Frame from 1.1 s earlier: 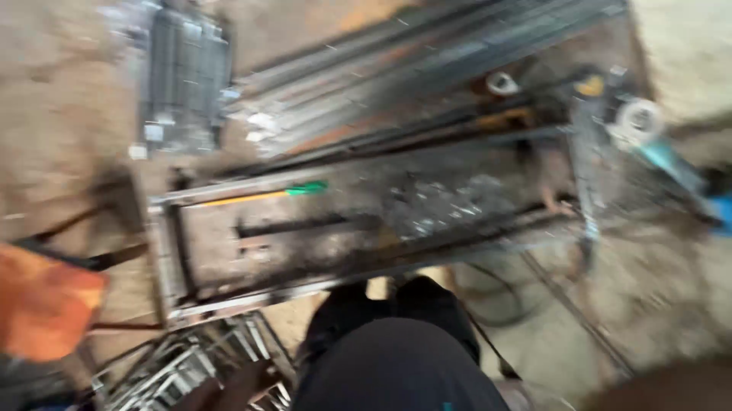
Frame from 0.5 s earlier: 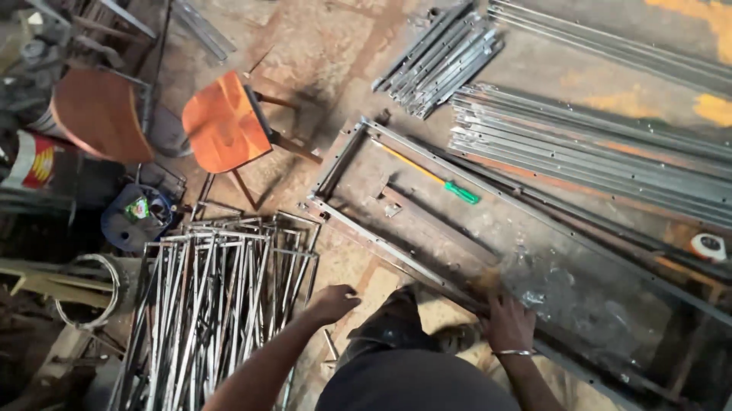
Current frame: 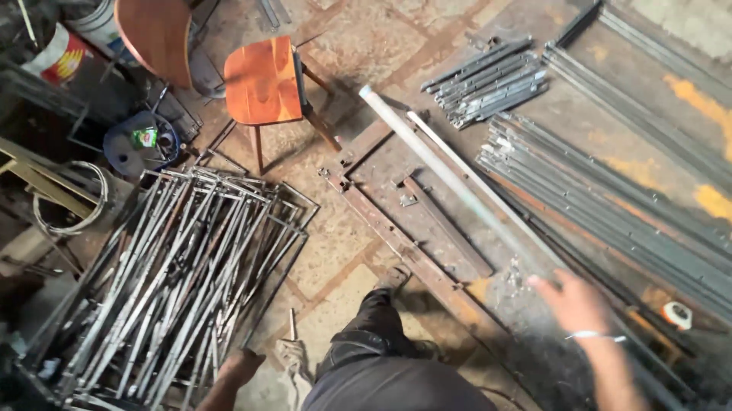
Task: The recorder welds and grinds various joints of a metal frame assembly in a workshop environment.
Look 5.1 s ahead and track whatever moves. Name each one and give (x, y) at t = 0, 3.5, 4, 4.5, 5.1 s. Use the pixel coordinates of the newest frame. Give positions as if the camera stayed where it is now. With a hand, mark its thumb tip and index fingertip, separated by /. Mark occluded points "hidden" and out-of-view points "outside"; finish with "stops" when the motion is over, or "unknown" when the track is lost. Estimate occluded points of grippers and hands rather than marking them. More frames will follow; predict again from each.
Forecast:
welded rectangular metal frame: (549, 274) (721, 128) stops
long drilled steel tube: hidden hidden hidden (642, 234) (607, 243)
long drilled steel tube: hidden hidden hidden (646, 224) (611, 237)
left hand: (269, 354)/(259, 355) (355, 308)/(346, 307) unknown
right hand: (532, 281)/(555, 272) (581, 243)/(609, 226) (595, 236)/(625, 216) (611, 245)/(622, 234) (573, 243)/(572, 230)

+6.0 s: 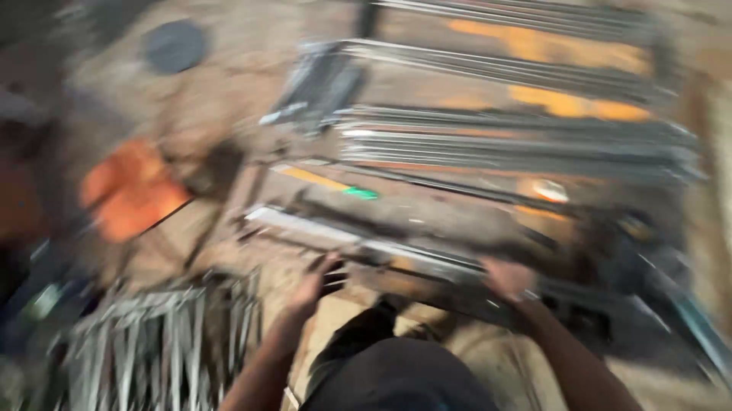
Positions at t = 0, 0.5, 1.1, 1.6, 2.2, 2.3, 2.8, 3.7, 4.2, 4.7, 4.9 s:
long drilled steel tube: (446, 263) (447, 258) (369, 258) (348, 174) (387, 242) (389, 229) (410, 193) (404, 171) (400, 178) (398, 184) (421, 188)
long drilled steel tube: (448, 257) (443, 246) (406, 260) stops
left hand: (328, 256)/(337, 256) (268, 308)/(279, 311) (277, 224)/(288, 227) (241, 133)/(265, 137) (303, 211)/(309, 216) (308, 196)/(312, 200) (317, 168)/(318, 185) (361, 120)/(355, 116) unknown
right hand: (485, 280)/(483, 260) (478, 261)/(497, 250) (491, 265)/(501, 258) (489, 261)/(501, 258) (490, 276)/(506, 267) (485, 264)/(501, 256) (482, 216)/(496, 214) (461, 190)/(469, 184) (461, 194)/(468, 188) (461, 199)/(467, 197) (472, 206)/(474, 208)

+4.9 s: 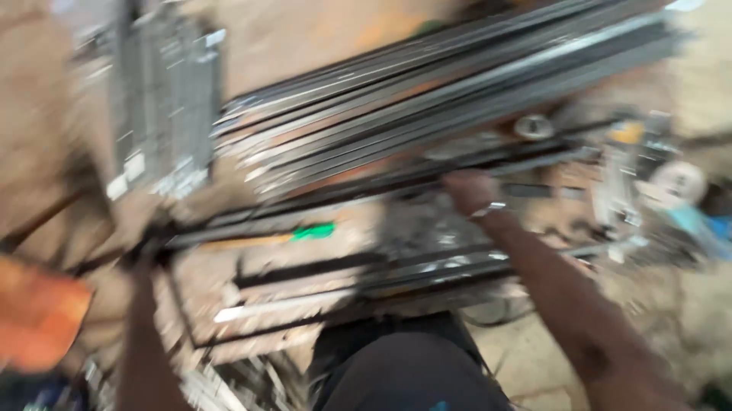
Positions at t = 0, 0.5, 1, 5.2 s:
long drilled steel tube: (383, 196) (388, 191) (358, 208) (358, 208)
long drilled steel tube: (429, 277) (429, 277) (440, 273) (356, 327)
left hand: (147, 245)/(136, 243) (153, 239)/(148, 243) (195, 354)/(186, 350) unknown
right hand: (448, 188)/(450, 189) (438, 188)/(446, 176) (391, 301)/(392, 274) (504, 319)/(503, 305)

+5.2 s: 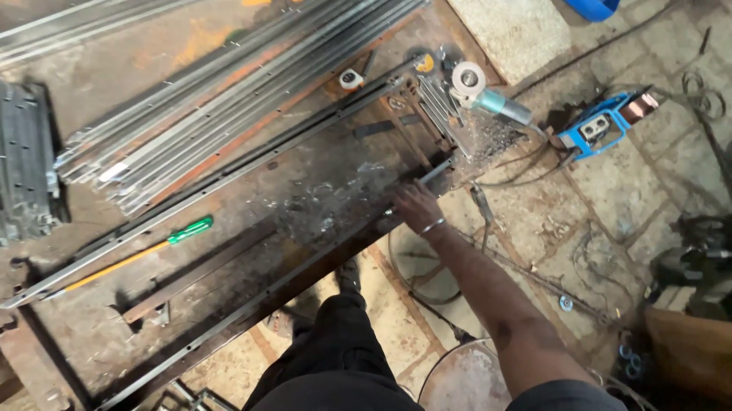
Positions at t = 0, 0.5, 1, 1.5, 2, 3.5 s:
long drilled steel tube: (286, 280) (305, 264) (293, 272) (303, 257) (317, 258) (282, 272)
right hand: (400, 207)/(393, 195) (407, 194)/(403, 180) (405, 197)/(397, 177) (388, 177)/(398, 154) (376, 169)/(381, 149) (272, 284)/(273, 265)

